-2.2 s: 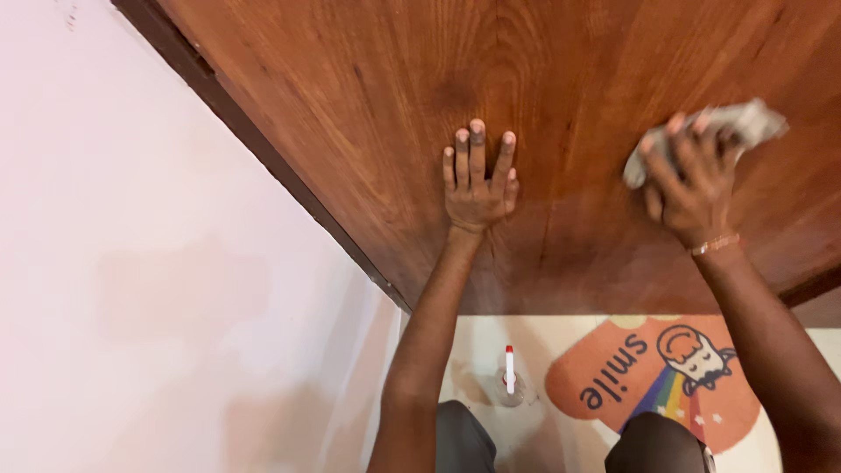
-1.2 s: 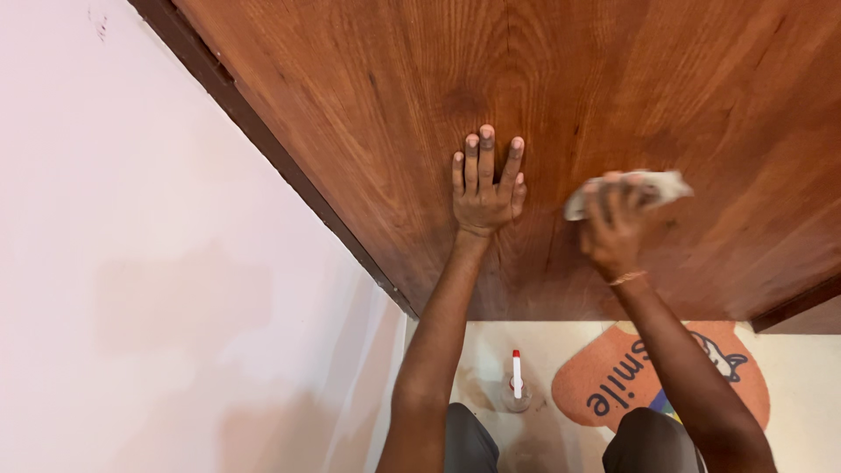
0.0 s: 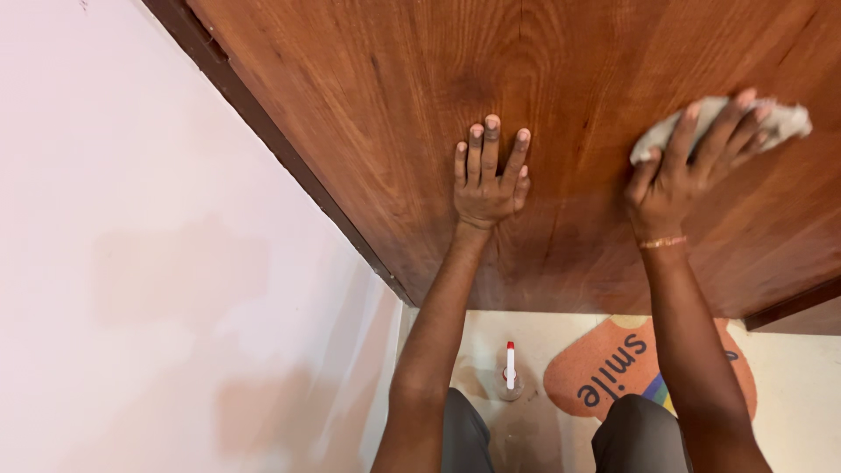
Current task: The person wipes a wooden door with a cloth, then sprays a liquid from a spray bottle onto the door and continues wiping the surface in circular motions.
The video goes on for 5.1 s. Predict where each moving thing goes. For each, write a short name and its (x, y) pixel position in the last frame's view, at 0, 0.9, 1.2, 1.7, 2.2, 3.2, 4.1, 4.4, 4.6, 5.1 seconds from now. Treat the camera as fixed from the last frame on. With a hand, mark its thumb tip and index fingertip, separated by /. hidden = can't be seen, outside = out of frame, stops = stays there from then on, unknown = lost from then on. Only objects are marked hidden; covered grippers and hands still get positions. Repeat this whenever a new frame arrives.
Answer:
grey cleaning cloth: (719, 129) (640, 179) (628, 116) (614, 167) (674, 171) (618, 153) (558, 101) (454, 133) (511, 97) (512, 163)
left hand: (521, 168)/(522, 131) (521, 168)/(523, 132) (519, 167)/(521, 130) (519, 167)/(519, 130) (520, 167)/(521, 128) (529, 156)/(533, 118) (522, 111)/(554, 87) (459, 139)/(438, 105) (531, 131)/(508, 90) (536, 178)/(548, 144)
right hand: (653, 151)/(685, 109) (596, 184)/(615, 154) (576, 142)/(594, 104) (571, 176)/(585, 139) (621, 178)/(642, 143) (577, 173)/(595, 140) (684, 116)/(685, 78) (695, 122)/(707, 76) (665, 128)/(680, 78) (662, 140)/(677, 91)

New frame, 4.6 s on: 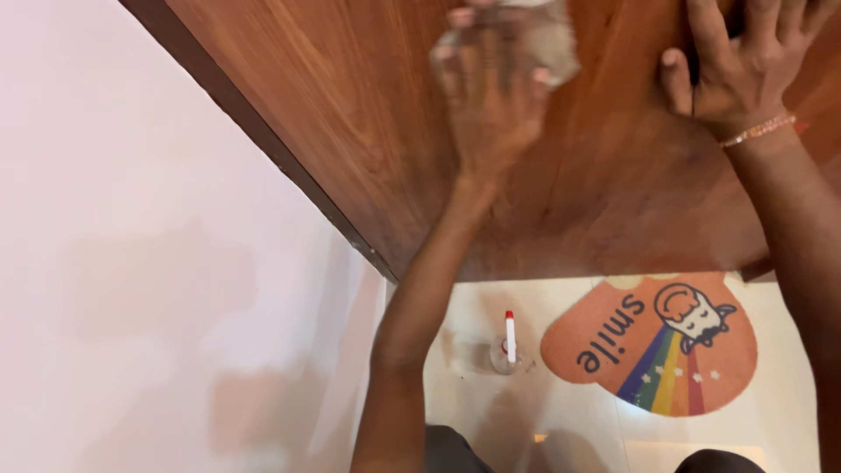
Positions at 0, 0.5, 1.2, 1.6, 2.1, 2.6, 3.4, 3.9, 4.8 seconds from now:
grey cleaning cloth: (510, 39) (514, 116) (483, 121) (593, 94) (538, 45) (484, 95) (532, 154) (493, 107) (585, 101)
left hand: (534, 77)/(506, 32) (542, 131)/(554, 91) (514, 140)/(523, 110) (599, 124)/(632, 92) (563, 89)/(579, 47) (510, 126)/(529, 90) (552, 171)/(555, 141) (536, 126)/(520, 87) (604, 131)/(605, 88)
right hand: (684, 61)/outside (680, 75)/(699, 15) (685, 77)/(704, 16) (686, 80)/(706, 21) (692, 82)/(713, 23) (690, 82)/(712, 20) (682, 81)/(700, 24) stops

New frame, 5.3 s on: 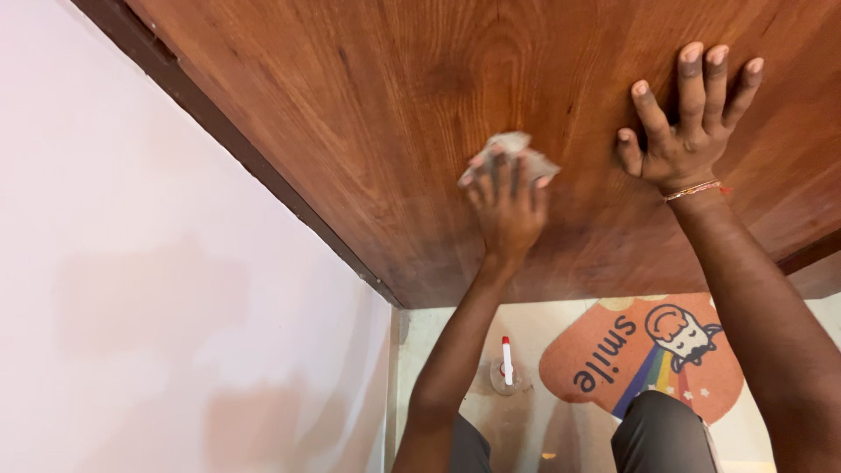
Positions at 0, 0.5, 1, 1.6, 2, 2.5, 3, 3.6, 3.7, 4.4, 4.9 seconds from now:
grey cleaning cloth: (509, 163) (518, 176) (561, 112) (562, 118) (454, 124) (489, 156) (545, 165) (552, 142) (521, 172) (599, 95) (606, 98)
left hand: (543, 176)/(519, 143) (543, 192)/(540, 161) (579, 147)/(583, 108) (575, 152)/(581, 115) (497, 148)/(478, 113) (522, 172)/(516, 139) (552, 186)/(576, 159) (557, 173)/(577, 144) (530, 195)/(550, 166) (584, 128)/(630, 98) (585, 126)/(632, 112)
right hand: (629, 127)/(639, 78) (631, 126)/(641, 80) (635, 128)/(645, 82) (632, 126)/(642, 80) (633, 123)/(643, 76) (629, 126)/(637, 80) (635, 124)/(643, 76) (633, 123)/(643, 78) (632, 124)/(641, 78) (603, 149)/(623, 86) (602, 141)/(632, 78)

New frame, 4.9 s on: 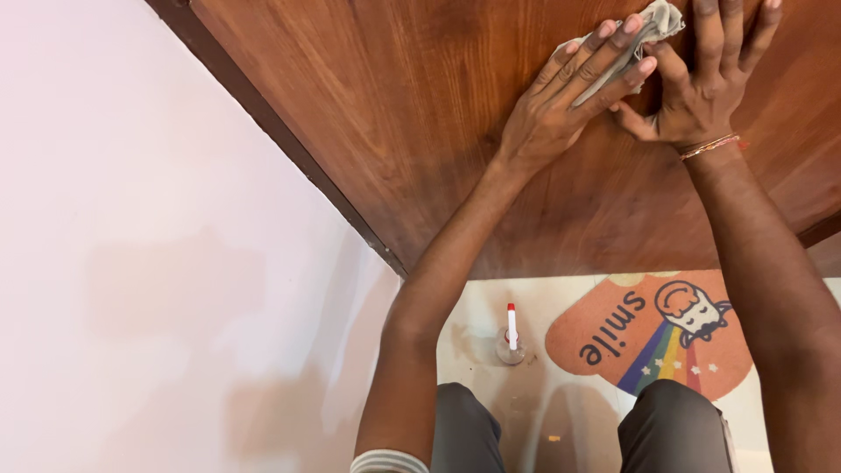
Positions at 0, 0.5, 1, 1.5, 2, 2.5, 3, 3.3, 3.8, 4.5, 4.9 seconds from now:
grey cleaning cloth: (620, 50) (609, 66) (710, 87) (566, 83) (678, 97) (563, 89) (679, 65) (623, 29) (728, 8) (555, 107) (702, 101)
left hand: (599, 82)/(645, 62) (564, 108)/(599, 69) (507, 105)/(523, 66) (502, 102)/(509, 64) (495, 107)/(502, 63) (496, 109)/(504, 64) (489, 107)/(495, 65) (491, 110)/(500, 67) (489, 107)/(496, 65) (496, 109)/(498, 65) (496, 108)/(501, 67)
right hand: (616, 101)/(651, 34) (569, 125)/(559, 96) (647, 119)/(678, 75) (524, 134)/(518, 87) (612, 121)/(659, 78) (524, 151)/(515, 97) (599, 108)/(661, 59) (540, 105)/(575, 38) (629, 69)/(695, 8) (517, 160)/(518, 110) (620, 126)/(674, 84)

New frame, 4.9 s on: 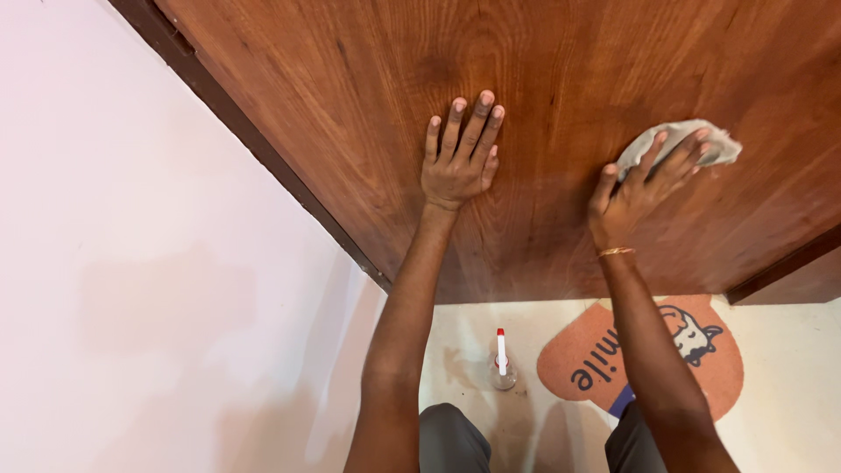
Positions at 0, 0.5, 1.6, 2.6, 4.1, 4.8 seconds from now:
grey cleaning cloth: (678, 147) (558, 160) (619, 87) (578, 76) (586, 83) (555, 90)
left hand: (491, 144)/(497, 107) (494, 146)/(500, 108) (493, 142)/(502, 107) (567, 124)/(609, 98) (600, 98)/(631, 64) (551, 108)/(600, 84)
right hand: (604, 165)/(653, 130) (520, 196)/(525, 158) (552, 143)/(566, 91) (577, 130)/(574, 105) (643, 96)/(657, 55) (641, 103)/(654, 60)

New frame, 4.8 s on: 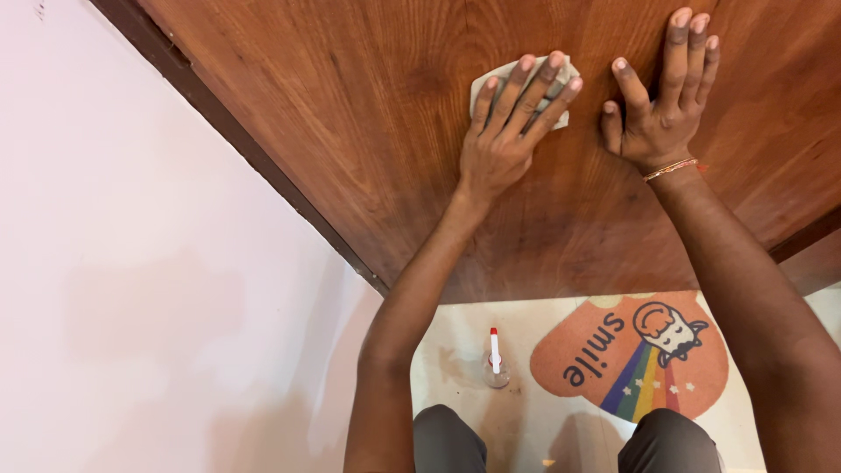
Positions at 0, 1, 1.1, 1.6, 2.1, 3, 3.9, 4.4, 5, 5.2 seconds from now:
grey cleaning cloth: (524, 95) (500, 164) (488, 160) (501, 115) (482, 92) (517, 122) (485, 183) (476, 52) (485, 161) (463, 87)
left hand: (523, 112)/(567, 87) (510, 186)/(537, 159) (499, 184)/(525, 158) (510, 134)/(540, 109) (513, 111)/(521, 82) (538, 147)/(549, 115) (493, 193)/(521, 171) (509, 77)/(517, 42) (494, 176)/(523, 154) (495, 117)/(503, 87)

